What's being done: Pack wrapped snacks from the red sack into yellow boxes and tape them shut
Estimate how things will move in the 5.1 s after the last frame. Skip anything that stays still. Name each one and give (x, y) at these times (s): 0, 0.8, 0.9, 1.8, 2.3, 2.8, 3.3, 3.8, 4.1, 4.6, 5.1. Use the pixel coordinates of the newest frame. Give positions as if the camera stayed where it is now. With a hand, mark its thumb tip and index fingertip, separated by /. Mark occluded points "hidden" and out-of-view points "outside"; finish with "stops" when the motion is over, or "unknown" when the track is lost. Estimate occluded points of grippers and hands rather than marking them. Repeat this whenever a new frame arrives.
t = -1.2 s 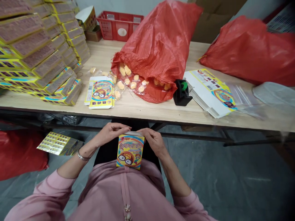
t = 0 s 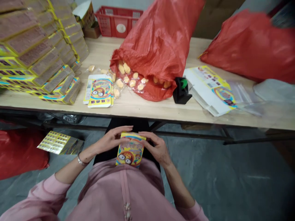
yellow cartoon snack box: (130, 150) (116, 134) (117, 134) (120, 138) (124, 140) (125, 140) (126, 140) (129, 140) (134, 138) (137, 129) (137, 128)
wrapped yellow snack: hidden hidden hidden (150, 108) (152, 93) (159, 100) (156, 104) stops
left hand: (129, 141)/(134, 134) (114, 129)/(116, 126) (114, 129)/(117, 126) (118, 126)/(119, 122) (124, 124)/(124, 121) (125, 127)/(126, 124) (126, 127)/(125, 123) (130, 128)/(129, 124) (135, 124)/(132, 119) (134, 129)/(137, 122) (131, 135)/(140, 129)
right hand: (140, 143)/(138, 138) (126, 80)/(129, 75) (129, 82)/(129, 80) (153, 110)/(148, 103) (153, 93)/(152, 91) (158, 103)/(158, 100) (186, 89)/(185, 94) (192, 90)/(189, 92) (185, 97)/(184, 102) (150, 126)/(148, 131) (140, 127)/(140, 135)

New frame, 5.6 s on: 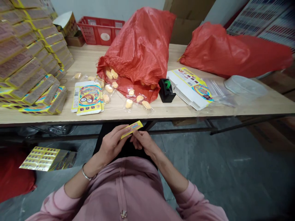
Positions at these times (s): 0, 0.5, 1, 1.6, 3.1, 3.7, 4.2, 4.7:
yellow cartoon snack box: (131, 131) (129, 144) (111, 141) (115, 139) (119, 140) (118, 143) (116, 142) (119, 141)
wrapped yellow snack: (146, 104) (146, 104) (143, 104) (122, 111) hidden hidden hidden hidden
wrapped yellow snack: (140, 98) (140, 98) (140, 98) (140, 98) (124, 127) hidden hidden hidden
wrapped yellow snack: (129, 104) (129, 104) (129, 104) (129, 104) (129, 104) (127, 105) (122, 126) hidden
left hand: (127, 137)/(131, 129) (112, 126)/(114, 114) (106, 143)/(104, 132) (113, 133)/(112, 125) (121, 137)/(121, 127) (118, 137)/(119, 127) (118, 137)/(118, 127) (122, 138)/(122, 127)
right hand: (133, 129)/(131, 141) (133, 126)/(131, 121) (144, 108)/(145, 100) (126, 112)/(125, 107) (124, 123)/(122, 123) (130, 107)/(123, 107) (126, 123)/(119, 119) unknown

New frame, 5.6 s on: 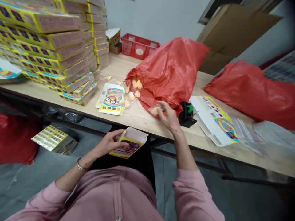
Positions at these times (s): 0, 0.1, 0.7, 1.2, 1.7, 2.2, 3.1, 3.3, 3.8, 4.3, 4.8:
yellow cartoon snack box: (128, 145) (127, 145) (130, 150) (132, 148) (134, 153) (134, 164) stops
wrapped yellow snack: (155, 111) (156, 124) hidden hidden hidden hidden hidden hidden hidden hidden hidden
left hand: (129, 145)/(130, 133) (129, 145)/(130, 134) (135, 148)/(136, 137) (135, 145)/(135, 133) (135, 147)/(131, 129) (131, 154)/(130, 146) (135, 144)/(135, 146) (137, 145)/(138, 144) (136, 146)/(140, 145) (136, 156)/(140, 152) (138, 154)/(134, 153)
right hand: (158, 109)/(154, 103) (158, 119)/(154, 112) (139, 140)/(135, 139) (140, 145)/(134, 139) (149, 146)/(155, 138) (146, 155)/(146, 150) (148, 148)/(144, 150) (146, 147)/(144, 147) (148, 152)/(144, 150) (148, 161)/(144, 159) (198, 120)/(197, 118)

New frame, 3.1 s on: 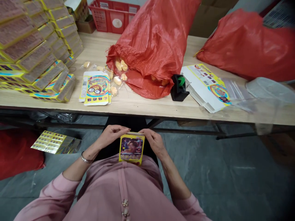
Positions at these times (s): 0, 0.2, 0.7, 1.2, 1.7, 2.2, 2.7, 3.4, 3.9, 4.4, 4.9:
yellow cartoon snack box: (132, 148) (131, 148) (133, 148) (133, 150) (132, 148) (129, 141) (129, 144) (132, 130) (131, 131) (112, 143) hidden
left hand: (128, 131)/(130, 132) (130, 131)/(132, 130) (129, 133)/(134, 131) (132, 142)/(135, 137) (133, 140)/(130, 139) (129, 137)/(126, 136) (129, 134)/(125, 132) (130, 136)/(130, 133) (126, 136)/(134, 129) (101, 150)/(109, 136) unknown
right hand: (142, 132)/(138, 134) (140, 131)/(138, 132) (143, 135)/(138, 134) (143, 144)/(140, 142) (188, 92)/(188, 91) (188, 85)/(184, 87) (183, 95)/(182, 101) (134, 132)/(132, 135) (131, 133)/(138, 135) (123, 144)/(122, 140) (115, 125)/(109, 126)

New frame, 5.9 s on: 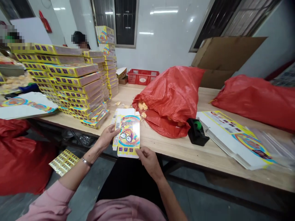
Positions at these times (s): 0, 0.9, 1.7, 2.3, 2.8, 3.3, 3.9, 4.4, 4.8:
yellow cartoon snack box: (128, 134) (146, 179) (152, 179) (151, 188) (152, 187) (152, 188) (152, 192) (152, 195) (148, 166)
left hand: (123, 129)/(122, 125) (146, 178)/(147, 166) (148, 166)/(146, 150) (146, 166)/(146, 168) (147, 163)/(149, 154) (152, 162)/(152, 163) (151, 168)/(155, 167) (151, 179)/(154, 176) (143, 159)/(143, 156)
right hand: (138, 148)/(141, 157) (149, 169)/(150, 164) (163, 169)/(170, 157) (164, 174)/(163, 179) (165, 171)/(166, 166) (165, 166)/(160, 167) (164, 180)/(159, 173) (163, 185)/(158, 180) (195, 139)/(192, 137)

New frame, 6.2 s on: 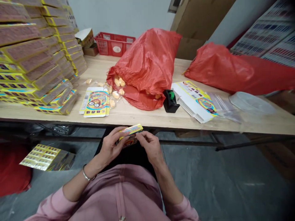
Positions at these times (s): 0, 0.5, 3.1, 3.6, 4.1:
yellow cartoon snack box: (131, 134) (132, 135) hidden (124, 120) (124, 121)

